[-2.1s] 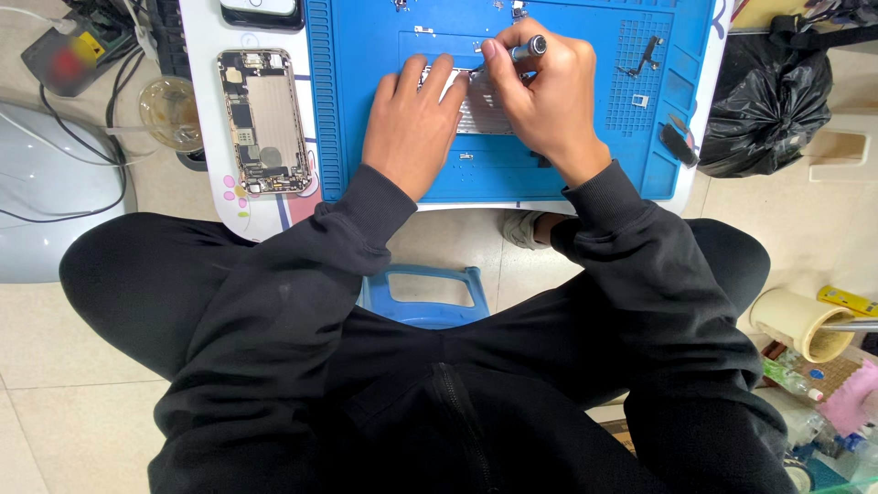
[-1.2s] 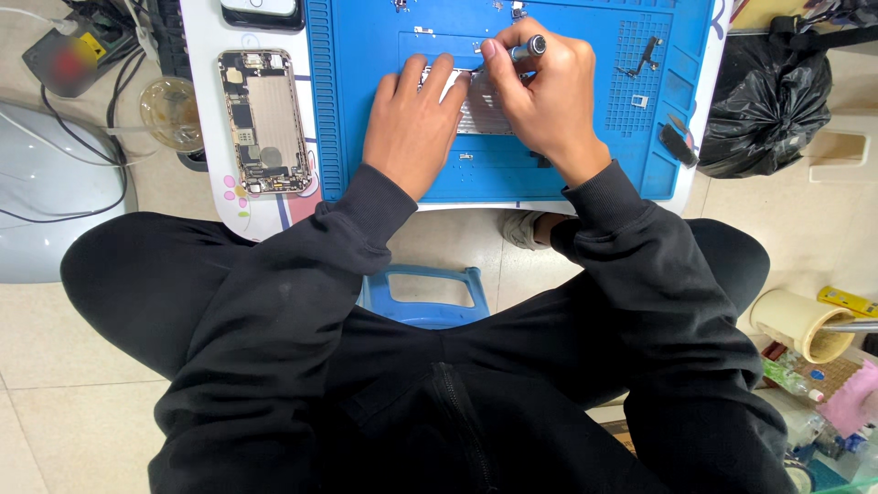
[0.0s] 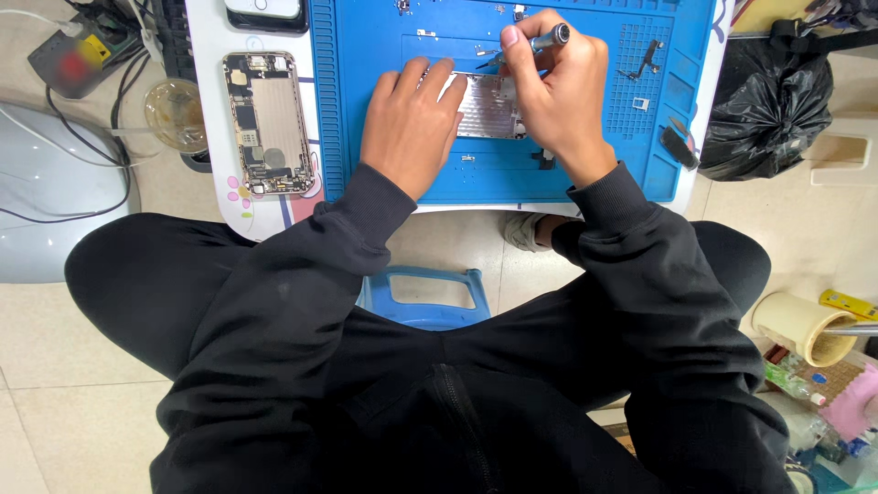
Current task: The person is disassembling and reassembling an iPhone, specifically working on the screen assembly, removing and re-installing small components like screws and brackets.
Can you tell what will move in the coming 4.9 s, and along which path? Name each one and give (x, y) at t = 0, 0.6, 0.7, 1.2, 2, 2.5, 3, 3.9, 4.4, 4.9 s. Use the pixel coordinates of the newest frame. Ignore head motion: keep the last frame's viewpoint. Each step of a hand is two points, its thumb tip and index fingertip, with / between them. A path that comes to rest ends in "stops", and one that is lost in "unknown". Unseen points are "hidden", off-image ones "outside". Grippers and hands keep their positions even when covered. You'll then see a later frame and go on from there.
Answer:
blue precision screwdriver: (535, 45) (577, 46) (581, 53) (596, 71) (613, 87) (614, 92) (607, 104) stops
left hand: (455, 111)/(459, 78) (342, 104)/(343, 107) (328, 113)/(329, 120) (377, 97)/(365, 98) (380, 74)/(374, 83) (481, 89)/(493, 95) (500, 103)/(515, 103) (505, 103)/(515, 118) stops
right hand: (506, 28)/(508, 54) (554, 21)/(561, 43) (559, 33)/(564, 50) (571, 45)/(581, 63) (584, 64)/(587, 79) (622, 69)/(586, 82) (611, 82)/(582, 90) stops

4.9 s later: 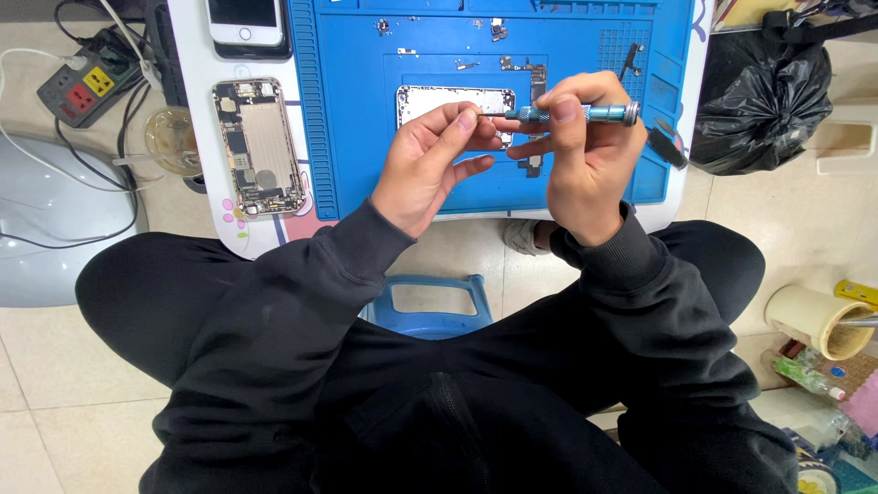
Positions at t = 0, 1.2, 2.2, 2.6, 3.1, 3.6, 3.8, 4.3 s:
blue precision screwdriver: (567, 114) (564, 109) (498, 63) (491, 65) (487, 68) (484, 70) (483, 71) (476, 72)
left hand: (472, 117)/(487, 125) (457, 106)/(477, 92) (442, 146)/(438, 100) (443, 143)/(435, 103) (442, 144)/(434, 106) (443, 145)/(434, 108) (444, 146)/(433, 108) (445, 143)/(430, 115)
right hand: (562, 97)/(545, 104) (562, 94)/(542, 99) (475, 51)/(484, 67) (466, 55)/(479, 70) (462, 58)/(476, 70) (461, 59)/(476, 72) (459, 62)/(476, 72) (452, 69)/(473, 48)

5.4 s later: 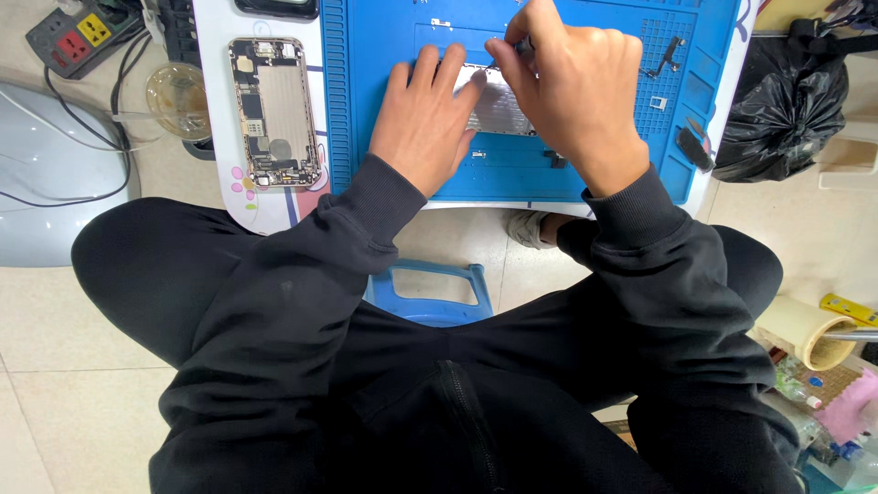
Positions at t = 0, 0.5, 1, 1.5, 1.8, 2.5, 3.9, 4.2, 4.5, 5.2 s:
blue precision screwdriver: (523, 52) (521, 50) (519, 50) (511, 50) (512, 49) (514, 53) (505, 53) stops
right hand: (490, 39)/(521, 40) (509, 35)/(514, 31) (504, 32)/(506, 20) (505, 36)/(520, 40) (491, 39)/(524, 42) (493, 52)/(518, 49) (488, 49)/(542, 65) (497, 55)/(526, 54) (501, 57)/(518, 57) (494, 52)/(536, 58)

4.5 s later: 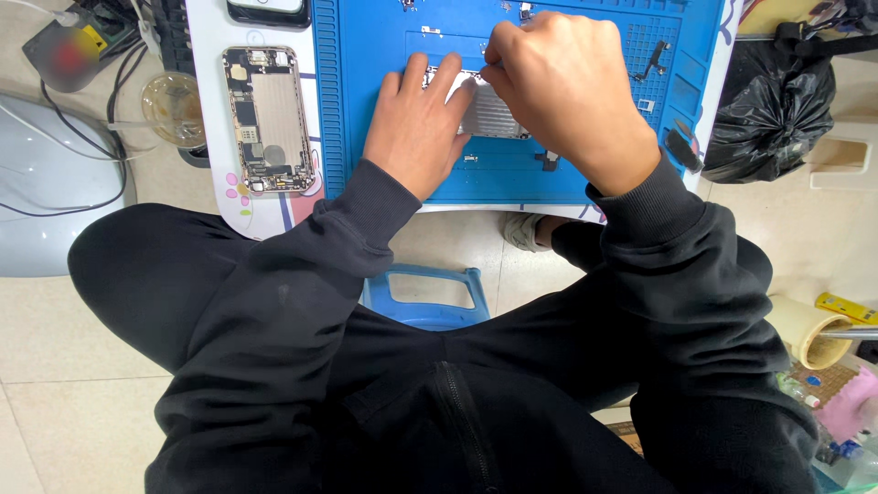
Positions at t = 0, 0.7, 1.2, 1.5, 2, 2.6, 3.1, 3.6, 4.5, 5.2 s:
blue precision screwdriver: (497, 65) (497, 64) (496, 64) (500, 63) (492, 58) (551, 63) (531, 66) (536, 61) (525, 62) (523, 63)
right hand: (492, 62)/(509, 61) (485, 57)/(527, 62) (479, 64)/(532, 81) (503, 58)/(511, 62) (485, 57)/(516, 61) (525, 52)/(533, 55) (510, 60)/(519, 66) (511, 54)/(520, 59) stops

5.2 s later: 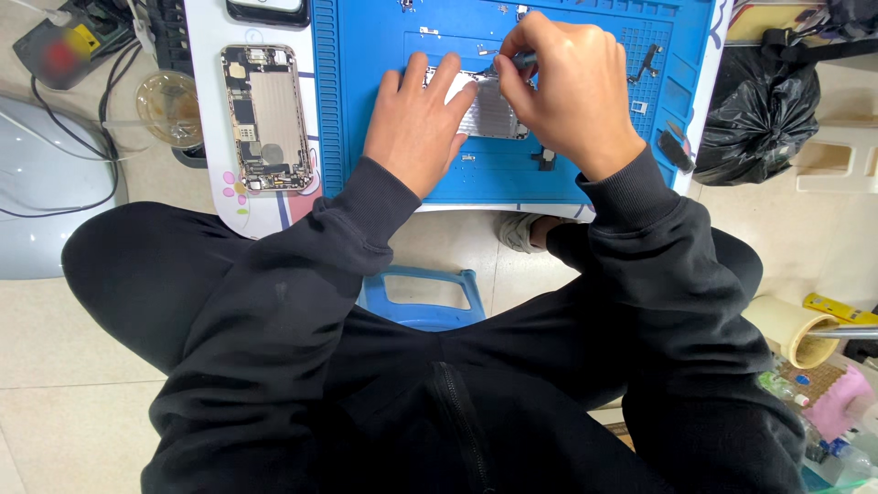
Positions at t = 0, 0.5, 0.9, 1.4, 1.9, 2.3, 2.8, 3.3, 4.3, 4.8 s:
blue precision screwdriver: (520, 62) (508, 62) (504, 51) (501, 59) (507, 56) (508, 57) (508, 58) (524, 54) (518, 58) (516, 57)
right hand: (504, 55)/(516, 56) (504, 54)/(510, 55) (488, 38)/(492, 25) (490, 48)/(498, 35) (490, 52)/(500, 31) (489, 50)/(502, 32) (492, 52)/(498, 31) (510, 42)/(509, 30) (501, 47)/(505, 41) (502, 46)/(506, 43)

